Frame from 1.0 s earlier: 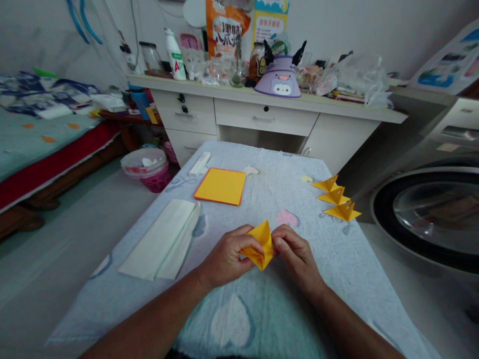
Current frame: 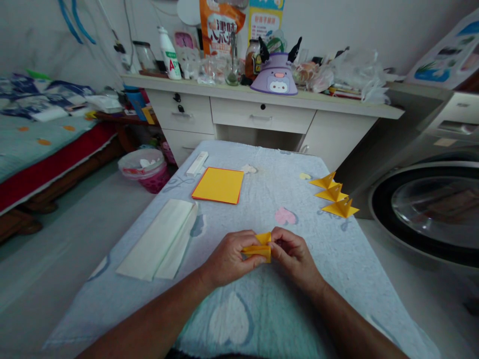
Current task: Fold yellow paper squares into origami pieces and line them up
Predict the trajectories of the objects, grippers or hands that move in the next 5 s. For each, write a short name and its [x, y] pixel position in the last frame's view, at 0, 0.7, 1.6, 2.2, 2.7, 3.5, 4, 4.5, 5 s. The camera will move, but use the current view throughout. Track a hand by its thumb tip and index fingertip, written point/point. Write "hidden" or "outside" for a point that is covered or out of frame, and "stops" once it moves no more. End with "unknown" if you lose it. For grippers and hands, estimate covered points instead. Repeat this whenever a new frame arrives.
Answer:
partly folded yellow origami paper: [260, 248] [262, 256] [250, 237] [253, 248] [253, 248] [254, 247] [253, 241] [253, 241] [255, 248]
left hand: [264, 258]/[265, 257] [261, 265]/[258, 267] [259, 245]/[247, 207] [256, 241]/[257, 241] [255, 239]/[257, 242] [249, 235]/[247, 224] [260, 247]/[258, 246] [257, 244]/[254, 245] [256, 240]/[253, 243]
right hand: [268, 244]/[269, 250] [277, 236]/[277, 249] [260, 250]/[263, 256] [260, 250]/[260, 257] [260, 251]/[258, 256] [263, 248]/[261, 254] [264, 248]/[264, 254] [267, 246]/[264, 252] [264, 249]/[264, 254]

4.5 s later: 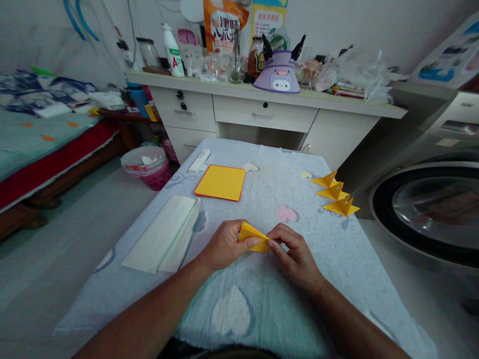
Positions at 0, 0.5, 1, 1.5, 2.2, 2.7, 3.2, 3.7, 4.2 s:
partly folded yellow origami paper: [254, 236] [257, 244] [255, 242] [255, 247] [257, 245] [254, 239] [257, 245] [256, 243] [263, 243]
left hand: [259, 240]/[256, 241] [258, 236]/[255, 239] [256, 239]/[255, 228] [255, 235]/[255, 239] [261, 231]/[259, 240] [251, 222]/[246, 233] [257, 228]/[252, 239] [257, 227]/[252, 236] [251, 224]/[258, 227]
right hand: [269, 242]/[266, 248] [265, 245]/[266, 249] [263, 243]/[262, 251] [264, 243]/[264, 251] [265, 241]/[268, 251] [271, 235]/[273, 246] [268, 235]/[269, 244] [263, 239]/[266, 246] [271, 229]/[271, 242]

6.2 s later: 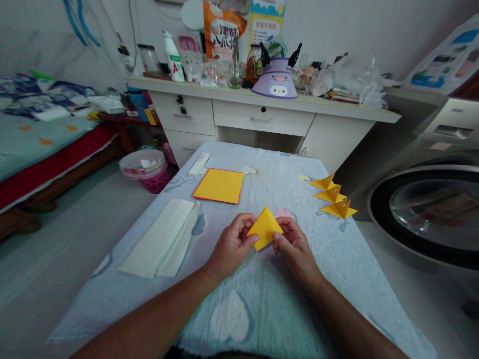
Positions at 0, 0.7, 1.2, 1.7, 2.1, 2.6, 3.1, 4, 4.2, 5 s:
partly folded yellow origami paper: [265, 228] [262, 226] [259, 219] [259, 219] [258, 219] [256, 219] [255, 219] [258, 232] [257, 232] [255, 228]
left hand: [258, 236]/[257, 222] [255, 237]/[257, 231] [253, 230]/[256, 229] [253, 230]/[256, 228] [254, 230]/[258, 226] [257, 233]/[264, 224] [254, 234]/[262, 231] [264, 244]/[265, 238] [263, 242]/[264, 241] [262, 239]/[264, 233]

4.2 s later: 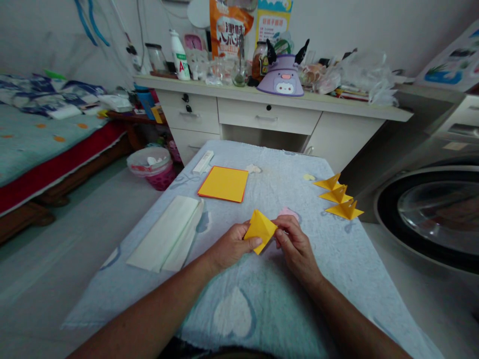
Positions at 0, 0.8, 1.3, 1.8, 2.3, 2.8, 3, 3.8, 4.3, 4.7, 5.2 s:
left hand: [267, 241]/[267, 239] [266, 238]/[267, 231] [267, 239]/[268, 239] [264, 234]/[265, 239] [265, 236]/[266, 226] [262, 239]/[262, 239] [260, 240]/[262, 238] [262, 244]/[259, 225] [260, 242]/[264, 224] [258, 242]/[262, 233] [266, 240]/[264, 228]
right hand: [278, 231]/[270, 226] [278, 234]/[275, 226] [280, 231]/[277, 227] [279, 235]/[275, 225] [281, 234]/[279, 225] [278, 240]/[273, 226] [275, 243]/[270, 227] [274, 247]/[266, 235] [273, 248]/[264, 234] [275, 245]/[274, 232] [273, 239]/[267, 233]

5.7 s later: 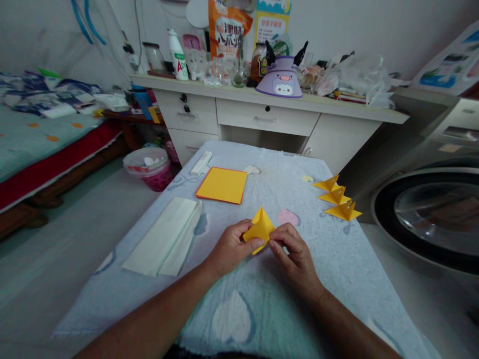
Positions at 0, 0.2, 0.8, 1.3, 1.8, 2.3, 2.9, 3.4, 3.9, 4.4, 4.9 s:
partly folded yellow origami paper: [260, 229] [260, 227] [261, 228] [259, 229] [265, 239] [266, 241] [269, 248] [269, 252] [269, 243] [269, 235] [268, 247]
left hand: [266, 241]/[263, 239] [263, 241]/[261, 242] [264, 244]/[262, 242] [262, 241]/[252, 209] [265, 250]/[263, 219] [272, 252]/[262, 255] [273, 257]/[262, 261] [270, 253]/[263, 259] [269, 245]/[262, 252] [268, 243]/[264, 249] [271, 259]/[265, 260]
right hand: [271, 242]/[266, 243] [271, 242]/[268, 237] [270, 243]/[267, 246] [271, 243]/[272, 240] [268, 244]/[270, 247] [272, 242]/[273, 250] [280, 236]/[279, 253] [275, 240]/[276, 248] [284, 232]/[274, 233] [272, 241]/[265, 245] [274, 239]/[275, 247]

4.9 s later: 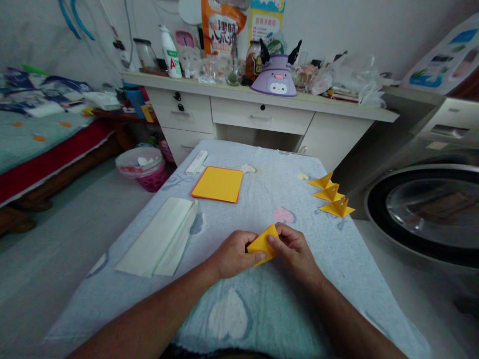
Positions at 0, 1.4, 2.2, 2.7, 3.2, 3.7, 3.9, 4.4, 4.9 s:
partly folded yellow origami paper: [263, 244] [260, 226] [260, 227] [261, 227] [262, 230] [256, 220] stops
left hand: [266, 256]/[261, 257] [261, 238]/[258, 231] [254, 237]/[254, 224] [254, 239]/[257, 227] [256, 242]/[263, 239] [255, 235]/[256, 232] [256, 234]/[259, 229] stops
right hand: [269, 237]/[271, 244] [270, 240]/[273, 218] [272, 241]/[272, 227] [272, 242]/[272, 230] [273, 243]/[273, 234] [277, 237]/[275, 230] [277, 237]/[273, 226] [277, 241]/[273, 224] [276, 245]/[271, 225]

